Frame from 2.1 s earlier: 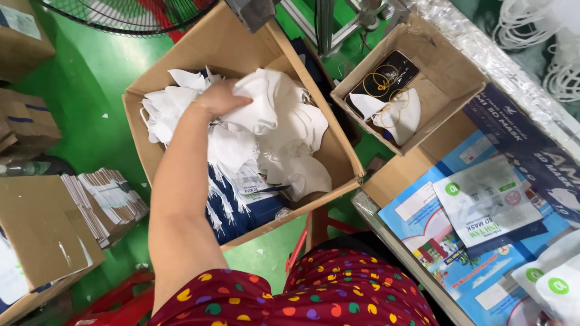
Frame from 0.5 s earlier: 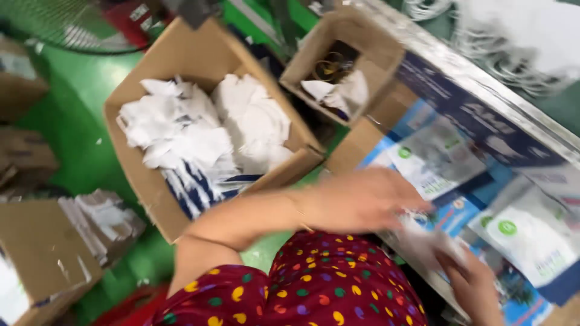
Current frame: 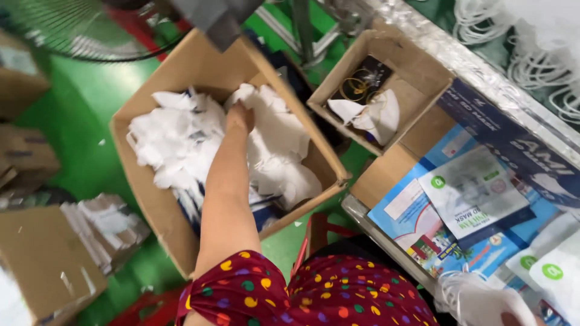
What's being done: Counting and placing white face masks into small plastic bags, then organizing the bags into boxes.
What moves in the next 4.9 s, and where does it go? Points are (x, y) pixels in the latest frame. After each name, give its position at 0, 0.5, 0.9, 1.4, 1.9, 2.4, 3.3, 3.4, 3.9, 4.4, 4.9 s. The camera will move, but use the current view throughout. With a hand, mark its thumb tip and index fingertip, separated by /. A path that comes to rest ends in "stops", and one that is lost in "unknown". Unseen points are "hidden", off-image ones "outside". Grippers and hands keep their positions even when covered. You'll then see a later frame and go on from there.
stack of white face masks: (457, 322) outside outside (471, 317) outside (456, 290) (459, 297) hidden hidden hidden hidden
small bunch of white face masks: (243, 98) (231, 99) (441, 296) hidden hidden hidden hidden hidden hidden hidden hidden
plastic mask bag with navy top: (474, 193) (474, 193) (474, 193) (474, 193) (441, 223) (479, 257) (497, 324) outside outside outside outside
left hand: (254, 108)/(244, 99) (230, 98)/(225, 91) (398, 284)/(415, 273) (445, 301)/(489, 295) (457, 261)/(461, 252) (461, 285)/(453, 277) (479, 285)/(477, 278) (477, 287)/(476, 277) outside/(495, 319) (516, 323)/(516, 313) (563, 193)/(570, 182)

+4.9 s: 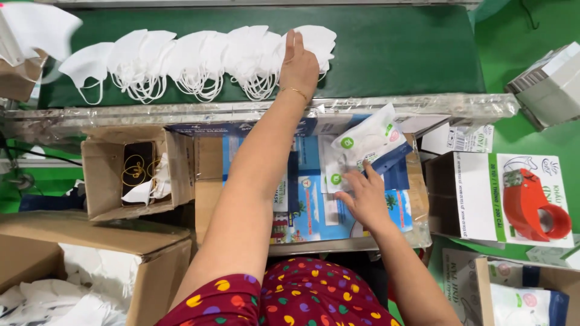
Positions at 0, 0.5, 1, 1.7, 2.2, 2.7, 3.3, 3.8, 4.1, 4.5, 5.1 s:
plastic mask bag with navy top: (372, 143) (368, 192) (368, 192) (368, 192) (368, 192) (368, 192) (368, 192) (368, 192) (368, 192) (382, 146) hidden
stack of white face masks: (314, 50) (325, 155) (315, 182) (285, 226) (322, 180) (306, 193) hidden hidden hidden hidden hidden
plastic mask bag with navy top: (285, 186) (285, 186) (285, 186) (249, 161) (273, 166) (288, 217) (364, 218) (339, 220) (358, 206) (348, 184) (337, 188)
pile of filled mask bags: (349, 163) (349, 163) (349, 163) (349, 163) (349, 163) (349, 163) (349, 163) (349, 163) (349, 163) (351, 138) (339, 159)
left hand: (309, 62)/(306, 52) (303, 161)/(305, 145) (301, 196)/(321, 166) (291, 167)/(287, 161) (298, 185)/(285, 183) (295, 179)/(292, 177) (319, 210)/(321, 203) (309, 214)/(311, 210) (339, 186)/(338, 183) (326, 161)/(327, 156) (341, 152)/(324, 136)
right hand: (338, 194)/(347, 173) (345, 178)/(347, 147) (320, 191)/(319, 167) (307, 223)/(300, 205) (313, 183)/(321, 172) (317, 206)/(313, 194) (324, 212)/(320, 203) (325, 223)/(323, 217) (382, 199)/(392, 181) (348, 151)/(344, 147) (356, 202)/(363, 188)

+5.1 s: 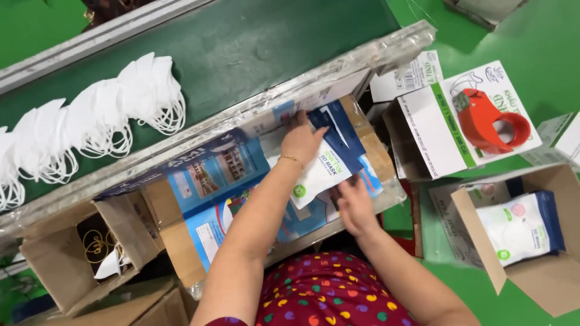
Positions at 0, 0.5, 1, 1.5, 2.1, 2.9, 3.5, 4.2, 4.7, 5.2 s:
plastic mask bag with navy top: (324, 168) (322, 192) outside outside outside outside hidden hidden hidden hidden
pile of filled mask bags: (324, 138) (322, 183) outside outside outside outside hidden hidden hidden hidden
white and green mask carton: (512, 228) (512, 228) (512, 228) outside outside outside outside outside outside outside
orange tape dispenser: (491, 124) (491, 124) (491, 124) (491, 124) (491, 124) (491, 124) outside outside outside outside
left hand: (328, 126)/(309, 109) (301, 205)/(285, 138) (459, 248)/(500, 213) (472, 285)/(488, 285) (495, 307)/(526, 309) outside outside/(511, 319) (503, 320)/(531, 308) (530, 297)/(520, 300) (523, 288)/(522, 291)
right hand: (346, 179)/(353, 163) (334, 208)/(347, 168) (530, 284)/(529, 268) (514, 317)/(569, 316) outside outside (555, 257)/outside outside outside outside

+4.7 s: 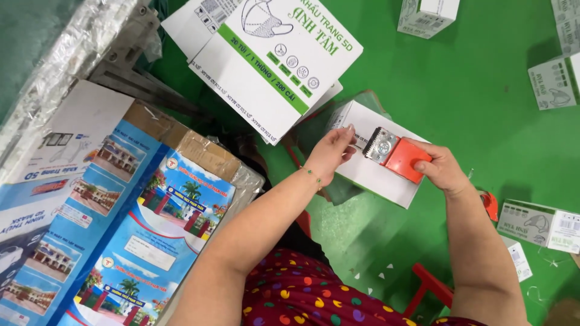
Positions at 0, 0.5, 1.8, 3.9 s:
white and green mask carton: (379, 154) (379, 154) (386, 144) hidden
orange tape dispenser: (399, 154) (393, 148) (461, 192) outside
left hand: (356, 132)/(358, 137) (350, 129)/(353, 129) (367, 159)/(357, 114) (358, 192)/(366, 191)
right hand: (415, 164)/(405, 142) (413, 158)/(406, 139) (464, 175)/(464, 179) (372, 41)/outside

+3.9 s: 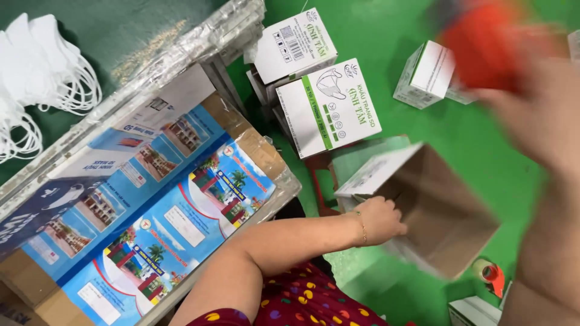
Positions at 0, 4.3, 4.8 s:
left hand: (388, 229)/(395, 230) outside outside

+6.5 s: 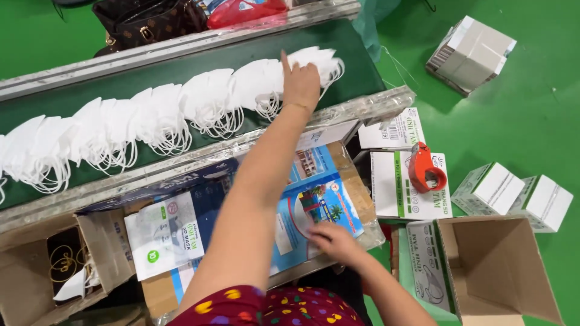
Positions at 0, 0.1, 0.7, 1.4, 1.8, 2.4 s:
stack of white face masks: (317, 68) (333, 84) (296, 221) (386, 319) (250, 272) (280, 238)
plastic mask bag with navy top: hidden hidden hidden (201, 195) (225, 195) (267, 241)
left hand: (312, 79)/(308, 68) (311, 106)/(309, 96) (290, 232)/(287, 190) (232, 196)/(227, 179) (248, 204)/(240, 207) (270, 218)/(268, 211)
right hand: (315, 238)/(311, 230) (335, 213)/(332, 201) (303, 236)/(318, 197) (344, 246)/(338, 229) (278, 245)/(279, 219) (295, 238)/(289, 222)

